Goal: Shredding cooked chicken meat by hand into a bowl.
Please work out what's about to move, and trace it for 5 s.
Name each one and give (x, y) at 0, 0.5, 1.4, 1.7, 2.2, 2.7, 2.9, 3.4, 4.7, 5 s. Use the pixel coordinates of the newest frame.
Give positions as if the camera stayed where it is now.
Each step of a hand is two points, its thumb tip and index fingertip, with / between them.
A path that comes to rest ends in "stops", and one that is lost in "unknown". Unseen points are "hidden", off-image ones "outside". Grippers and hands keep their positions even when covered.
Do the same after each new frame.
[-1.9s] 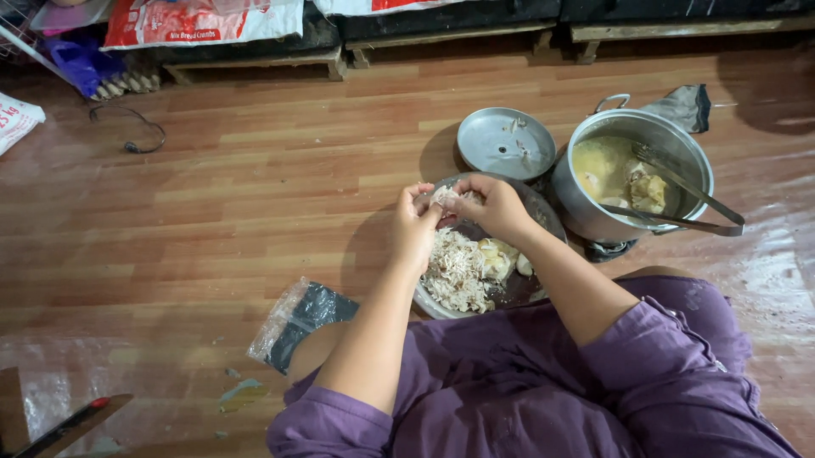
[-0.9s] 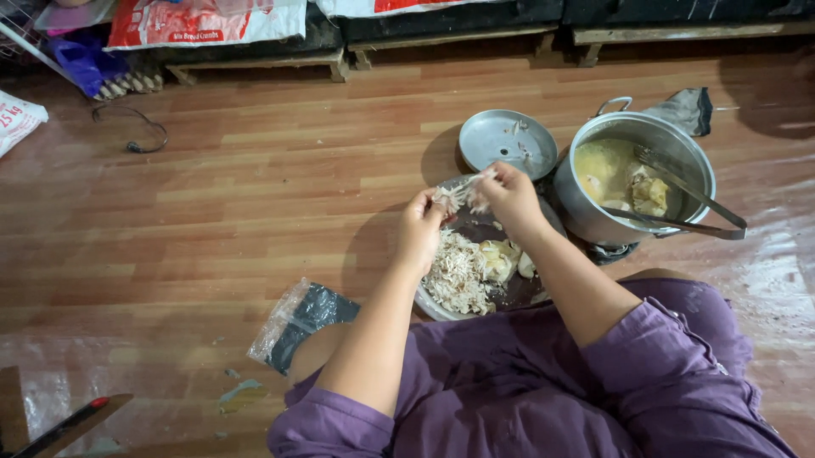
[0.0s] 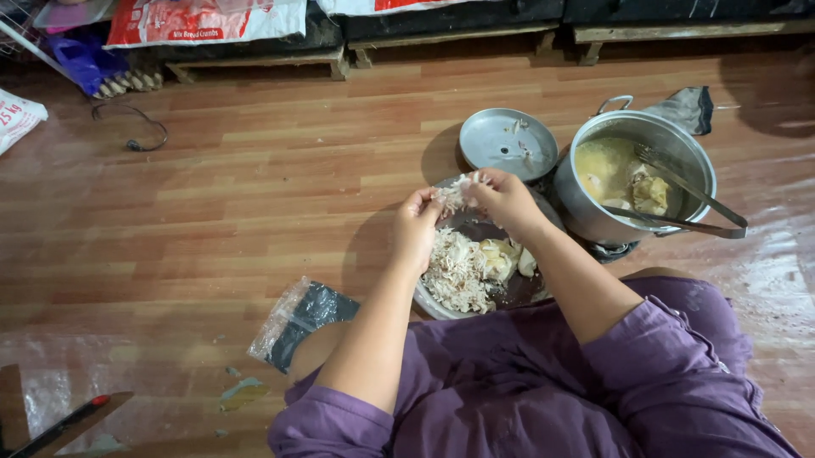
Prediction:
clump of shredded chicken: (455, 195) (455, 194) (469, 188) (462, 200) (460, 220) hidden hidden hidden hidden hidden
white chunk of cooked chicken: (526, 263) (526, 263) (526, 263) (526, 263) (526, 263) (514, 245) (520, 264) (448, 234) (428, 209) (439, 240)
left hand: (441, 199)/(440, 191) (446, 196)/(436, 186) (439, 205)/(430, 191) (449, 203)/(445, 195) (439, 215)/(428, 200) (440, 207)/(431, 197) (435, 207)/(428, 199) (445, 229)/(429, 216) (426, 199)/(425, 206) (439, 219)/(437, 227)
right hand: (467, 194)/(465, 191) (450, 205)/(448, 193) (472, 188)/(468, 183) (454, 209)/(455, 197) (456, 209)/(460, 205) (519, 261)/(521, 257) (530, 269)/(527, 256) (454, 243)/(457, 235) (493, 233)/(502, 215) (483, 221)/(480, 209)

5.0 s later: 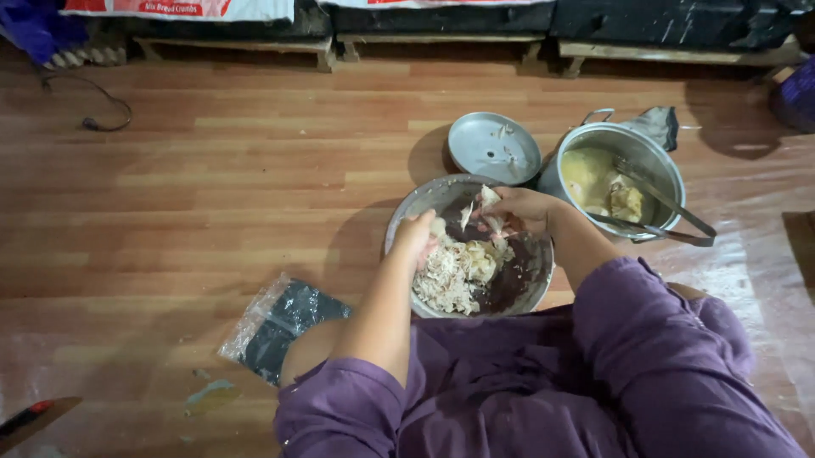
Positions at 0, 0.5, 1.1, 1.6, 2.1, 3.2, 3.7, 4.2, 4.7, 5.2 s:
white chunk of cooked chicken: (434, 230) (426, 191) (417, 195) (406, 198) (437, 189) (447, 194) (445, 192) (454, 201) (442, 197) (441, 196)
left hand: (435, 209)/(431, 218) (436, 195)/(419, 185) (425, 185)/(415, 184) (419, 195)/(399, 196) (457, 192)/(450, 188) (457, 200)/(442, 185) (458, 197)/(447, 192) (459, 205)/(457, 202) (452, 198)/(450, 201) (457, 198)/(448, 198)
right hand: (483, 211)/(478, 200) (445, 199)/(433, 180) (455, 227)/(456, 231) (461, 205)/(460, 204) (458, 190)/(453, 175) (487, 176)/(480, 181) (465, 200)/(461, 192) (474, 194)/(470, 189) (476, 185)/(475, 185) (466, 194)/(464, 191)

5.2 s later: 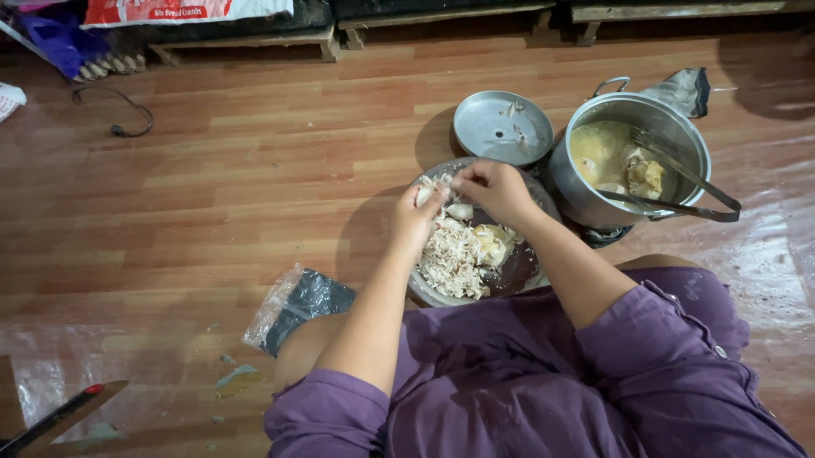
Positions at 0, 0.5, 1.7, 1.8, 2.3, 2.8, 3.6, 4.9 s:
white chunk of cooked chicken: (429, 191) (430, 198) (437, 193) (437, 190) (438, 202) (444, 208) (448, 203) (443, 208)
left hand: (446, 192)/(439, 191) (422, 194)/(431, 196) (437, 187)/(427, 187) (445, 185)/(428, 185) (444, 204)/(431, 193) (456, 209)/(445, 203) (447, 202)/(446, 202) (443, 217)/(439, 207)
right hand: (456, 187)/(454, 183) (454, 203)/(453, 195) (461, 197)/(452, 169) (458, 199)/(450, 170) (459, 199)/(458, 194) (468, 210)/(464, 203) (465, 202)/(466, 191) (466, 207)/(467, 203)

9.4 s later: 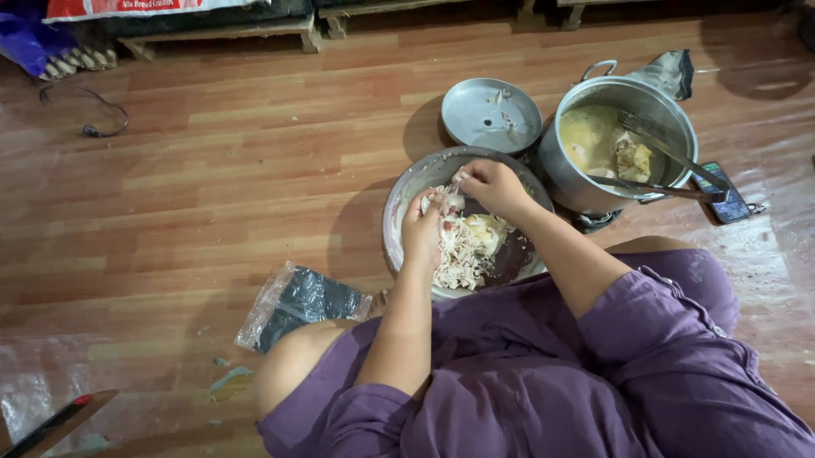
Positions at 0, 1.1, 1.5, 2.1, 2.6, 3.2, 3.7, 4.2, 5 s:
right hand: (459, 187)/(457, 181) (461, 188)/(459, 183) (454, 196)/(456, 186) (461, 189)/(454, 185) (454, 191)/(453, 189) (442, 216)/(443, 198) (457, 187)/(455, 177) (449, 203)/(448, 190) (449, 196)/(446, 189)

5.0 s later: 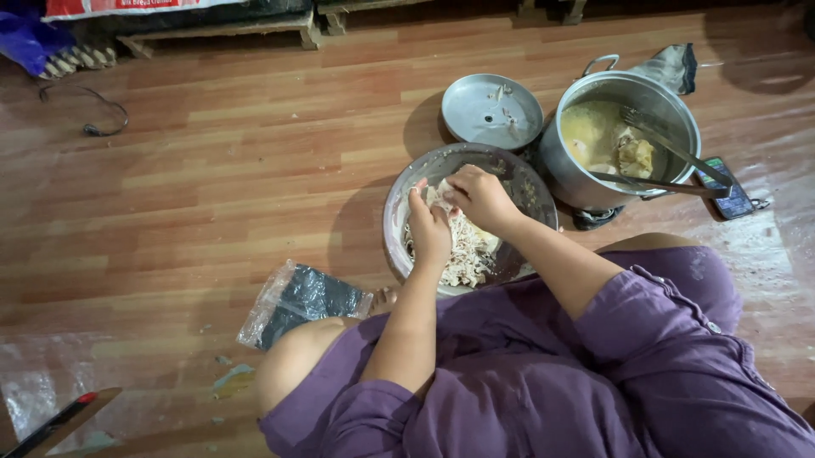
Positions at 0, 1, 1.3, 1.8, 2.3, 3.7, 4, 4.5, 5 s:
left hand: (435, 208)/(429, 181) (430, 198)/(421, 193) (434, 199)/(430, 195) (432, 204)/(422, 195) (441, 200)/(433, 190) (441, 202)/(429, 196) (438, 203)/(424, 196) (441, 203)/(427, 197) (436, 204)/(430, 200)
right hand: (450, 195)/(447, 188) (455, 189)/(453, 177) (463, 179)/(463, 171) (457, 193)/(457, 188) (466, 181)/(464, 176) (467, 179)/(467, 179) (460, 196)/(455, 188) (458, 197)/(456, 191) (468, 183)/(463, 176)

